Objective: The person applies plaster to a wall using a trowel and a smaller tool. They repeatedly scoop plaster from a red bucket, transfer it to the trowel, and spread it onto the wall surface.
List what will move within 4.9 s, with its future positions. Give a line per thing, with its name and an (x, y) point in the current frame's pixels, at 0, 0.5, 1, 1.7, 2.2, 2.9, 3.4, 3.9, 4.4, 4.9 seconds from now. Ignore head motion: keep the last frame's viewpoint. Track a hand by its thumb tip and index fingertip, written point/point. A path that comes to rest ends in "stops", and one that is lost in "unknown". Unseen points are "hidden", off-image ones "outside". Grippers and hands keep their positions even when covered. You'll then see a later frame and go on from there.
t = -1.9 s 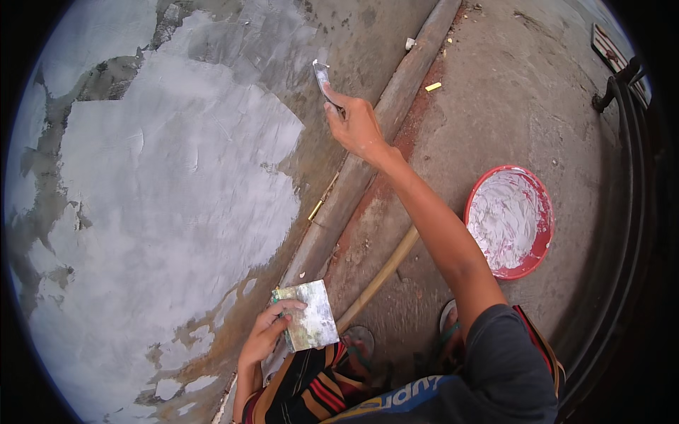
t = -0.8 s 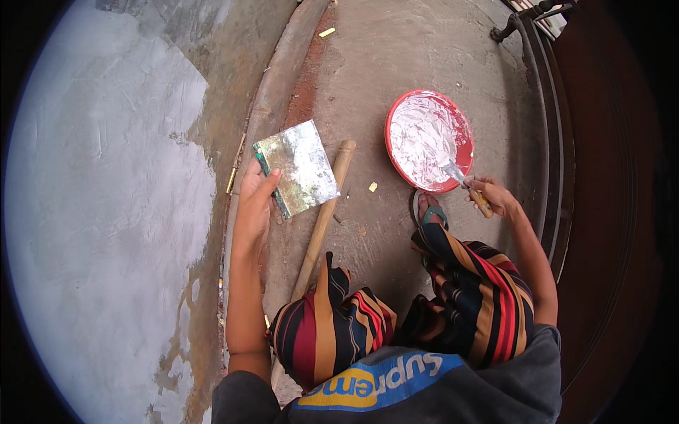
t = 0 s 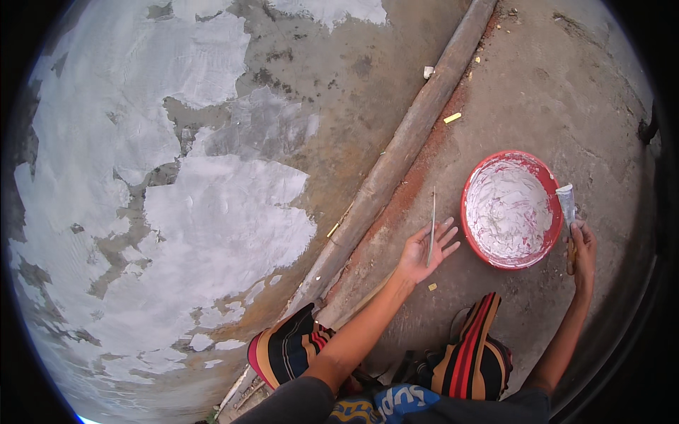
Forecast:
narrow putty knife with wooden handle: (570, 227) (535, 231) (512, 226) (508, 235) (504, 241) (504, 113) (309, 13) (333, 98) (349, 85) (347, 178)
wide rectangular metal trowel with green edge: (432, 230) (437, 242) (433, 244) (436, 244) (440, 250) (374, 201) (302, 228) (261, 234) (279, 216) (299, 220)
left hand: (429, 224)/(440, 225) (435, 237)/(441, 242) (434, 232)/(440, 243) (438, 233)/(443, 241) (440, 237)/(446, 246) (363, 197)/(385, 194) (291, 221)/(306, 227) (254, 239)/(264, 232) (268, 215)/(279, 210) (287, 222)/(291, 206)
right hand: (573, 224)/(570, 221) (542, 238)/(536, 226) (521, 235)/(512, 223) (517, 240)/(509, 229) (512, 248)/(507, 240) (529, 120)/(495, 102) (313, 11)/outside (338, 100)/(332, 78) (351, 85)/(344, 62) (352, 183)/(343, 164)

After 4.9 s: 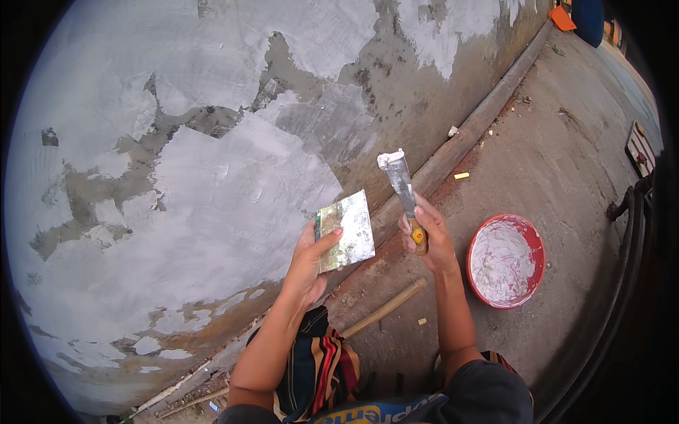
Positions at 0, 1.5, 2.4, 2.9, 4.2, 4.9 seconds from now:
narrow putty knife with wooden handle: (407, 201) (375, 188) (377, 233) (409, 220) (408, 240) (399, 256)
wide rectangular metal trowel with green edge: (345, 231) (312, 223) (323, 232) (317, 228) (340, 249) (335, 250)
left hand: (340, 229)/(332, 215) (300, 223)/(307, 214) (306, 231)/(313, 209) (303, 229)/(306, 206) (329, 243)/(326, 219) (325, 242)/(328, 225)
right hand: (418, 206)/(401, 188) (387, 200)/(364, 175) (417, 252)/(380, 230) (435, 238)/(417, 216) (431, 247)/(415, 234) (419, 263)/(401, 249)

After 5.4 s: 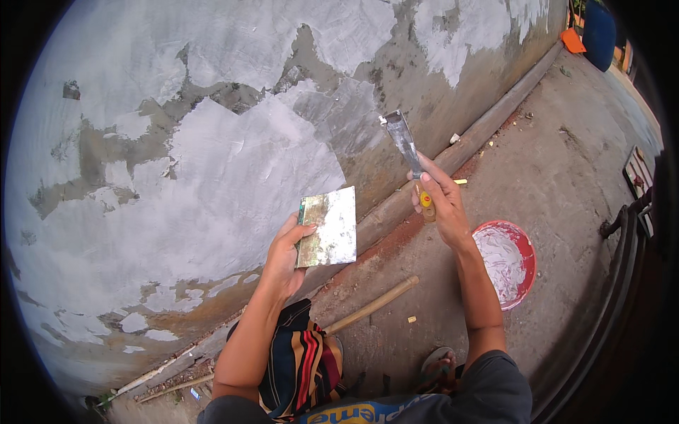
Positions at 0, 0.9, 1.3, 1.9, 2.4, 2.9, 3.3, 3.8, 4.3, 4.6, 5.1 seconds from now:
narrow putty knife with wooden handle: (414, 164) (370, 92) (388, 92) (366, 87) (351, 99) (374, 94) (361, 93) (390, 84) (378, 89) (392, 91) (396, 94)
wide rectangular metal trowel with green edge: (327, 227) (306, 230) (309, 232) (321, 236) (324, 235) (320, 234) (321, 236) (321, 239) (325, 236) (322, 238) (328, 237)
left hand: (312, 226)/(314, 209) (286, 231)/(292, 209) (290, 234)/(297, 210) (302, 233)/(307, 212) (305, 233)/(310, 211) (302, 234)/(306, 210) (302, 235)/(307, 212) (301, 239)/(306, 214) (306, 236)/(311, 214) (302, 238)/(306, 213) (310, 237)/(314, 213)
right hand: (423, 176)/(412, 152) (364, 117)/(372, 88) (389, 116)/(391, 88) (359, 115)/(368, 89) (337, 126)/(349, 103) (372, 109)/(373, 91) (350, 114)/(362, 93) (391, 96)/(392, 78) (381, 106)/(381, 87) (387, 112)/(389, 91) (392, 118)/(393, 99)

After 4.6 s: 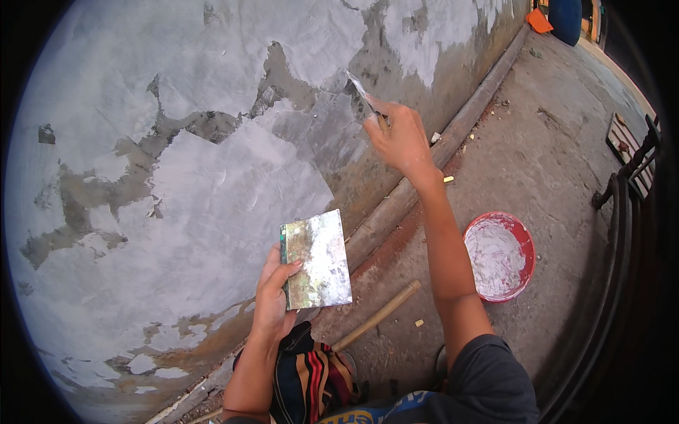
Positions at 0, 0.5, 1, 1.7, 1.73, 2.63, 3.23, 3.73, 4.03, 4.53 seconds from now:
narrow putty knife with wooden handle: (368, 101) (372, 103) (357, 104) (322, 143) (322, 143) (323, 87) (312, 78) (303, 75) (310, 70) (295, 99)
wide rectangular metal trowel with green edge: (316, 260) (323, 258) (330, 255) (313, 264) (310, 267) (314, 261) (313, 262) (314, 259) (313, 255) (301, 254)
left hand: (297, 263)/(297, 237) (304, 262)/(305, 236) (311, 258)/(313, 235) (295, 266)/(294, 240) (293, 267)/(292, 240) (294, 266)/(292, 238) (293, 266)/(292, 238) (293, 263)/(293, 236) (290, 259)/(291, 231) (277, 262)/(280, 233)
right hand: (365, 123)/(365, 101) (371, 128)/(369, 109) (359, 132)/(356, 109) (321, 164)/(318, 131) (328, 162)/(322, 129) (326, 118)/(322, 81) (319, 107)/(313, 73) (309, 96)/(307, 69) (311, 98)/(313, 68) (295, 126)/(294, 93)

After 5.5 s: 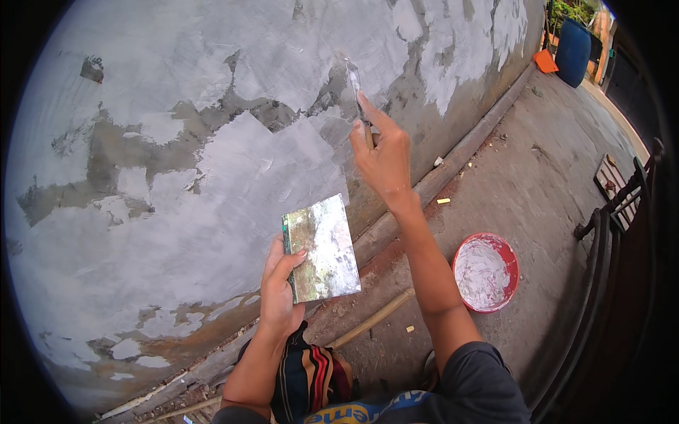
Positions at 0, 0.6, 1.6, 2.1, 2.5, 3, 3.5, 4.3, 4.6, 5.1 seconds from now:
narrow putty knife with wooden handle: (360, 101) (336, 104) (354, 127) (435, 233) (443, 187) (472, 188) (458, 169) (522, 161) (436, 220) (414, 216)
wide rectangular metal trowel with green edge: (321, 249) (331, 248) (331, 229) (336, 224) (342, 224) (362, 233) (363, 229) (397, 240) (373, 232) (374, 238)
left hand: (300, 253)/(302, 229) (313, 251)/(316, 227) (317, 236)/(314, 218) (323, 218)/(329, 218) (335, 219)/(338, 218) (356, 225)/(361, 226) (353, 226)/(356, 219) (393, 241)/(389, 232) (375, 234)/(365, 221) (379, 241)/(373, 231)
right hand: (354, 128)/(360, 99) (333, 127)/(340, 98) (370, 152)/(355, 124) (443, 236)/(435, 227) (449, 200)/(442, 187) (474, 198)/(470, 187) (466, 184)/(455, 169) (530, 171)/(521, 158) (454, 226)/(440, 214) (432, 226)/(417, 214)

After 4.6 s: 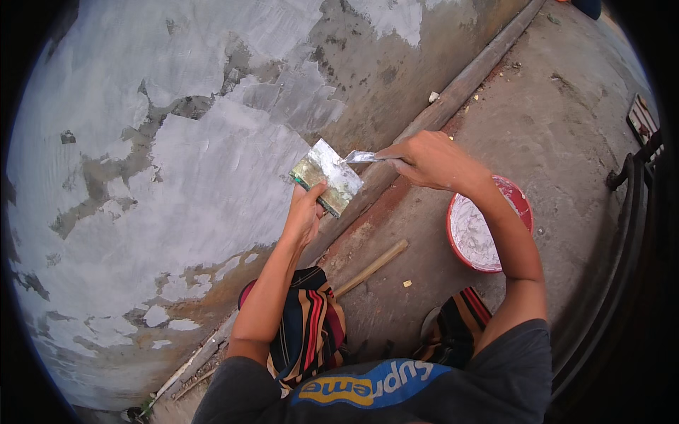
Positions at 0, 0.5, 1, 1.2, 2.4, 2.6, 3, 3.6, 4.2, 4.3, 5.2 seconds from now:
narrow putty knife with wooden handle: (377, 158) (360, 157) (380, 141) (398, 122) (438, 88) (430, 91) (426, 93) (419, 94) (420, 97) (418, 97) (412, 102)
wide rectangular metal trowel with green edge: (327, 178) (330, 184) (349, 180) (366, 181) (373, 182) (369, 185) (367, 186) (364, 187) (361, 195) stops
left hand: (324, 180)/(321, 169) (331, 187)/(332, 177) (343, 180)/(348, 171) (362, 179)/(367, 170) (368, 181)/(373, 173) (365, 184)/(370, 175) (363, 184)/(368, 176) (360, 186)/(365, 176) (355, 194)/(361, 188) stops
right hand: (400, 162)/(384, 150) (382, 165)/(365, 154) (396, 141)/(381, 132) (416, 125)/(403, 114) (453, 89)/(447, 80) (446, 93)/(439, 83) (441, 92)/(433, 80) (432, 95)/(424, 85) (429, 102)/(424, 91) (429, 102)/(423, 91) (422, 107)/(418, 94)

